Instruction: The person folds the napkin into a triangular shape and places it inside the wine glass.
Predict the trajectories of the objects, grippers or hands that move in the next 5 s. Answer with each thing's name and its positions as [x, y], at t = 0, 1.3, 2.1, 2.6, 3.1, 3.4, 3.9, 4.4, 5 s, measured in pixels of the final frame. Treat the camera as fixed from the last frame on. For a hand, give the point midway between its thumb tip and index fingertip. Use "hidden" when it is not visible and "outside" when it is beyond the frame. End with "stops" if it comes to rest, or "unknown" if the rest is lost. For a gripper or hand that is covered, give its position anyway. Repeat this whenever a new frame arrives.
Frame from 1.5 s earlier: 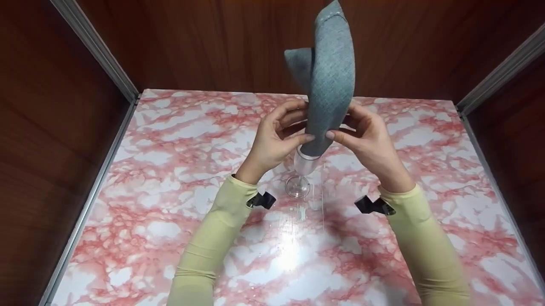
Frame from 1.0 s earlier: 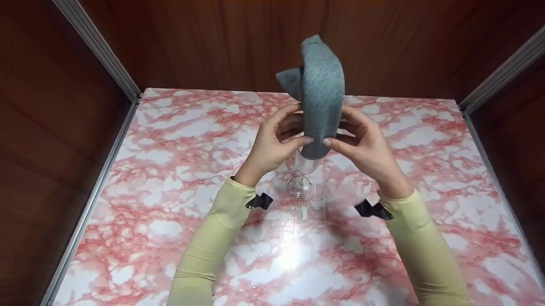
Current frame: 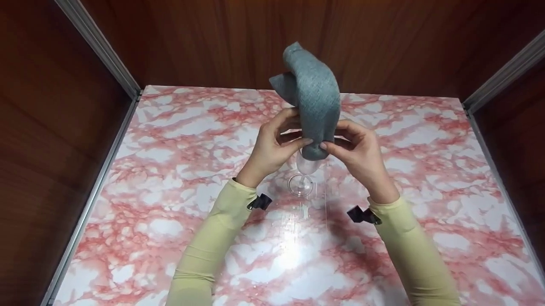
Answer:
grey-green cloth napkin: [316, 102] [317, 111] [319, 108] [318, 109] [316, 112] [317, 115] [315, 113] [318, 116] [317, 122]
left hand: [313, 125] [314, 128] [314, 128] [316, 128] [315, 132] [315, 134] [314, 132] [317, 136] [314, 139]

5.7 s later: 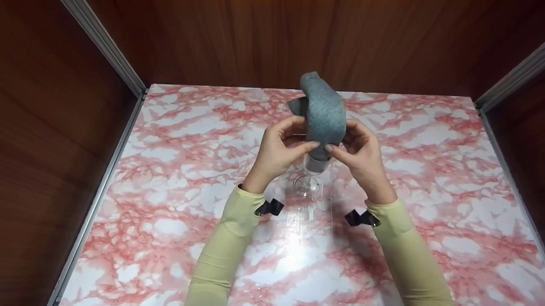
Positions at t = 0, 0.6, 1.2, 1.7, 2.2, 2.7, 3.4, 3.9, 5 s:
grey-green cloth napkin: [324, 121] [321, 121] [322, 124] [323, 127] [324, 129] [325, 130] [332, 138] [323, 159] [317, 166]
right hand: [333, 132] [333, 135] [332, 138] [338, 129] [336, 128] [334, 136] [334, 162] unknown

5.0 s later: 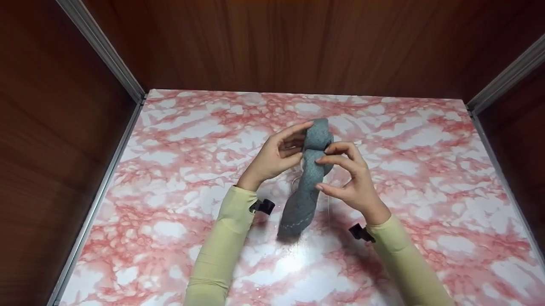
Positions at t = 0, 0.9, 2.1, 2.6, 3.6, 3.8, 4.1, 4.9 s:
grey-green cloth napkin: [313, 166] [321, 168] [327, 143] [326, 142] [331, 144] [332, 144] [333, 138] [332, 132]
clear wine glass: hidden [309, 174] [316, 166] [318, 164] [321, 164] [322, 164] [322, 160] [324, 154]
left hand: [311, 136] [314, 141] [312, 141] [301, 131] [317, 141] [320, 139] [323, 132] [312, 124]
right hand: [321, 170] [325, 170] [350, 151] [356, 149] [358, 139] [356, 137] [355, 130] [357, 126]

